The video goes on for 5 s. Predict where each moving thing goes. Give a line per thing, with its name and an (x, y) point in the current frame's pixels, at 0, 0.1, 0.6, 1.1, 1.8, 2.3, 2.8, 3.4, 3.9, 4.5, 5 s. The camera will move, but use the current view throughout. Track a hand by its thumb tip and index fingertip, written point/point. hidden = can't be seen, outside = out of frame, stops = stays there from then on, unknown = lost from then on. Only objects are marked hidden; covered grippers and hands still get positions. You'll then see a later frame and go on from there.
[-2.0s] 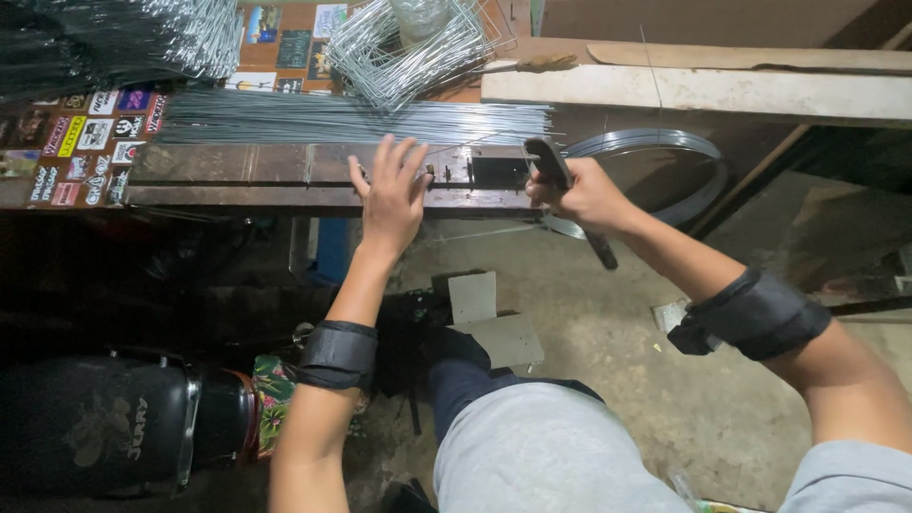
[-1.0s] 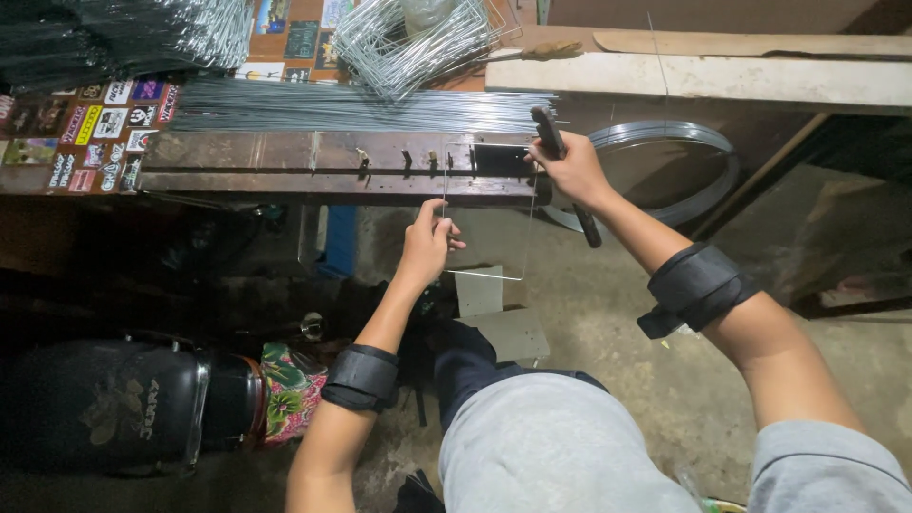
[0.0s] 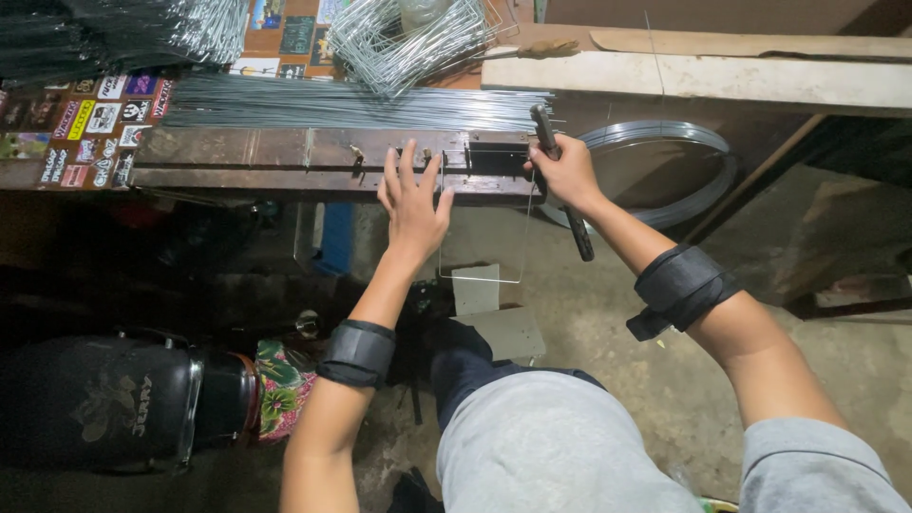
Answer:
dark metal wire-bending tool: (563, 182) (563, 182) (562, 185) (561, 193) (555, 185) (543, 178) (570, 173) (570, 151) (580, 129) (620, 55) (564, 48)
left hand: (449, 193)/(435, 161) (454, 188)/(440, 154) (464, 192)/(443, 155) (463, 189)/(442, 158) (464, 192)/(442, 156) (465, 191)/(443, 156) (464, 192)/(443, 156) (460, 182)/(441, 156) (462, 180)/(440, 148) (459, 186)/(440, 142) (457, 194)/(442, 145)
right hand: (532, 149)/(532, 153) (532, 149)/(532, 154) (535, 151)/(537, 154) (531, 173)/(535, 165) (519, 181)/(518, 172) (512, 174)/(526, 154) (553, 159)/(550, 151) (539, 153)/(549, 147) (552, 131)/(552, 124) (586, 95)/(594, 100) (560, 98)/(567, 99)

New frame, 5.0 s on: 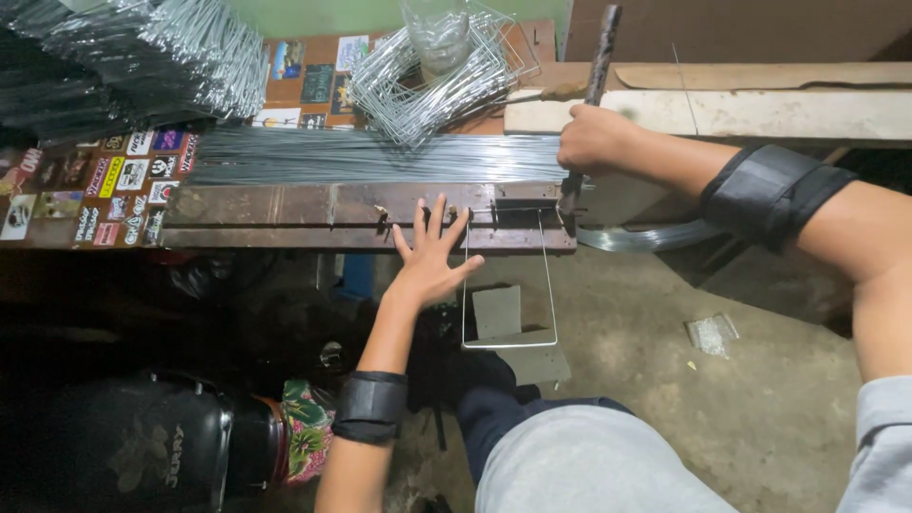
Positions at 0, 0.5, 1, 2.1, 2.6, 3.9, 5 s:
dark metal wire-bending tool: (590, 114) (567, 120) (586, 122) (624, 230) (643, 235) (576, 290) (601, 275)
thin steel wire: (507, 278) (505, 275) (506, 272) (504, 273) (503, 273) (514, 279) (538, 296)
left hand: (483, 266)/(466, 214) (481, 264)/(464, 211) (482, 262)/(464, 209) (482, 259)/(464, 209) (480, 259)/(462, 212) (463, 232)/(455, 224) (455, 281)/(475, 256)
right hand: (586, 162)/(593, 164) (568, 163)/(573, 160) (580, 168)/(582, 163) (594, 229)/(604, 228) (599, 234)/(608, 230) (545, 264)/(539, 254) (566, 257)/(556, 254)

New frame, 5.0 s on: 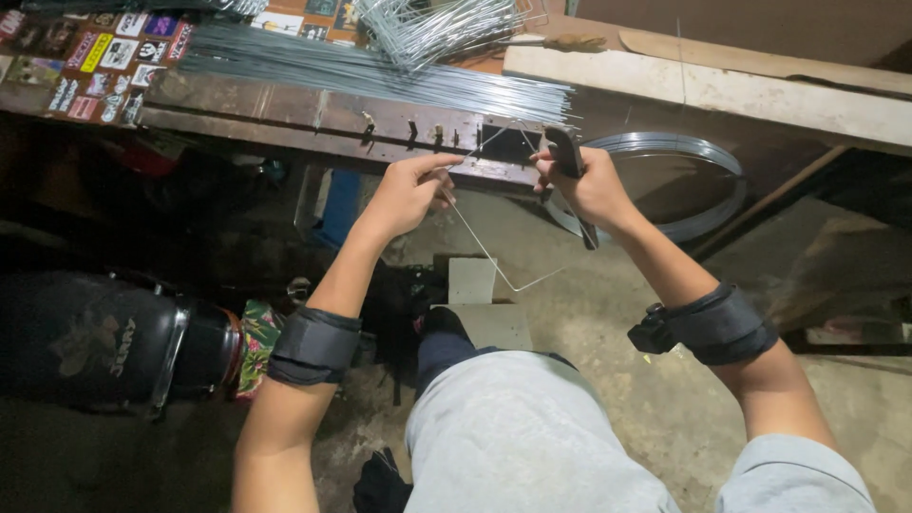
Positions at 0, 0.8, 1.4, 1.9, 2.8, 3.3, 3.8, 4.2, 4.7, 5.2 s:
dark metal wire-bending tool: (574, 187) (558, 165) (529, 141) (550, 139) (507, 162) (517, 151) (520, 141) (528, 148) (520, 130) (550, 116)
thin steel wire: (513, 208) (482, 160) (456, 135) (406, 9) outside hidden hidden hidden hidden hidden
thin steel wire: hidden hidden hidden hidden hidden hidden hidden hidden (376, 37) (461, 79)
left hand: (436, 181)/(459, 159) (400, 127)/(414, 121) (376, 102)/(393, 96) (336, 21)/(350, 11) (384, 43)/(383, 43) (358, 95)/(364, 86) (356, 92)/(363, 93) (356, 88)/(360, 91) (343, 22)/(355, 19) (394, 57)/(403, 61)
right hand: (544, 163)/(536, 165) (533, 144)/(528, 147) (500, 117)/(500, 121) (537, 99)/(537, 98) (482, 127)/(480, 128) (491, 114)/(489, 117) (483, 127)/(492, 133) (486, 121)/(497, 129) (490, 102)/(488, 95) (515, 102)/(523, 90)

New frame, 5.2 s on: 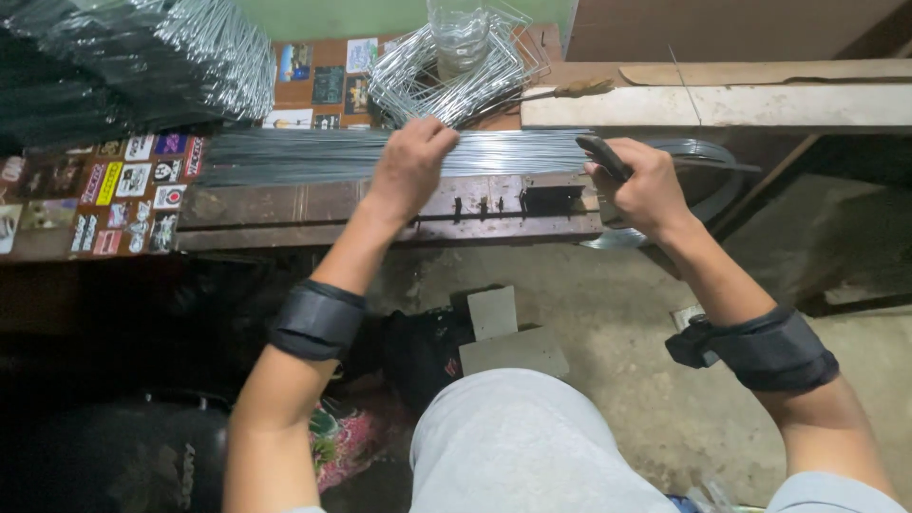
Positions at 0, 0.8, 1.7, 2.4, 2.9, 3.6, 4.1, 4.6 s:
dark metal wire-bending tool: (627, 177) (727, 207) (728, 203) (733, 200) (749, 202) (744, 203) (728, 222) (768, 220)
thin steel wire: (520, 151) (590, 208) (592, 208) (599, 206) (604, 206) (605, 207) (594, 211) (611, 207)
left hand: (441, 139)/(451, 142) (478, 220)/(487, 215) (504, 244)/(490, 207) stops
right hand: (586, 168)/(590, 153) (703, 203)/(701, 199) (707, 206)/(705, 200) (708, 200)/(714, 196) (720, 204)/(723, 199) (719, 203)/(721, 202) (714, 221)/(698, 214) (733, 207)/(716, 196)

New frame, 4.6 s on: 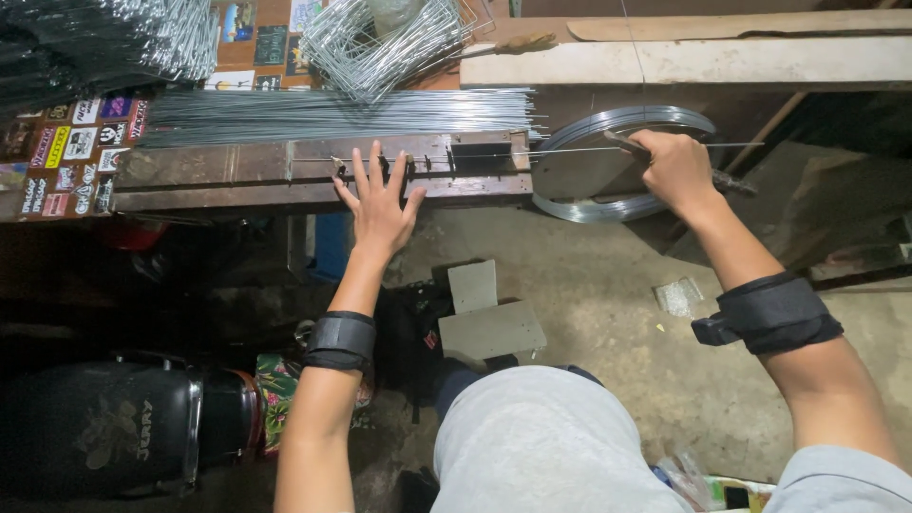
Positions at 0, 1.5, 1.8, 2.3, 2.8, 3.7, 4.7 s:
dark metal wire-bending tool: (678, 162) (657, 145) (673, 99) (601, 65) (545, 65) (556, 69) (609, 161)
thin steel wire: (524, 152) (514, 156) (514, 155) (511, 152) (504, 151) (502, 146) (516, 166)
right hand: (646, 151)/(629, 140) (626, 159)/(616, 142) (626, 145)/(631, 121) (573, 107)/(579, 111) (549, 105)/(550, 105) (545, 114)/(549, 110) (569, 170)/(575, 166)

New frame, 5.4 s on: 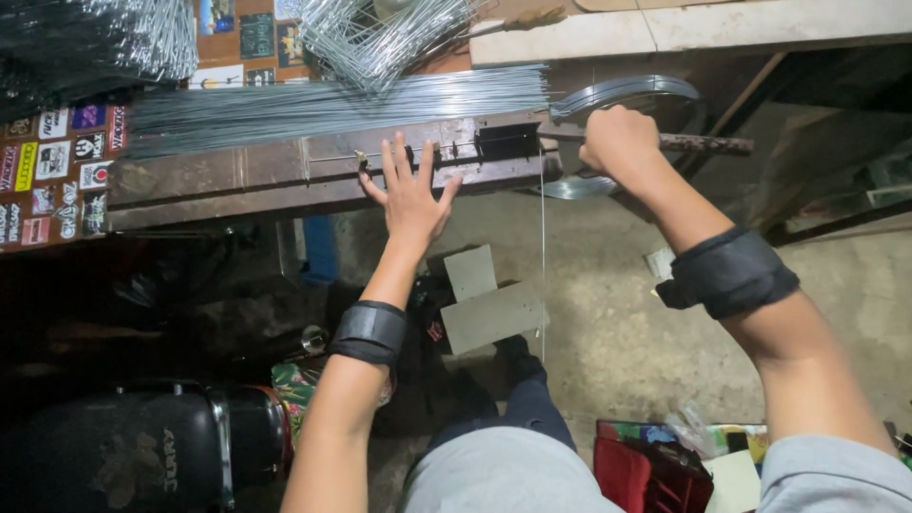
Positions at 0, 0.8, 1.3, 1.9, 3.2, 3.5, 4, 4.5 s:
dark metal wire-bending tool: (644, 141) (629, 172) (672, 107) (624, 148) (637, 139) (639, 136) (648, 110) (617, 59)
thin steel wire: (540, 157) (459, 143) (461, 201) (456, 181) (464, 174) stops
left hand: (458, 180)/(427, 142) (424, 110)/(435, 104) (450, 225)/(455, 208) (450, 200)/(438, 168) (468, 191)/(456, 160) (470, 196)/(458, 166) (470, 203)/(456, 161) (481, 207)/(459, 160)
right hand: (596, 144)/(606, 141) (589, 164)/(584, 158) (631, 103)/(616, 101) (587, 164)/(571, 150) (607, 144)/(592, 130) (605, 141)/(591, 130) (624, 123)/(619, 115) (591, 105)/(601, 105)

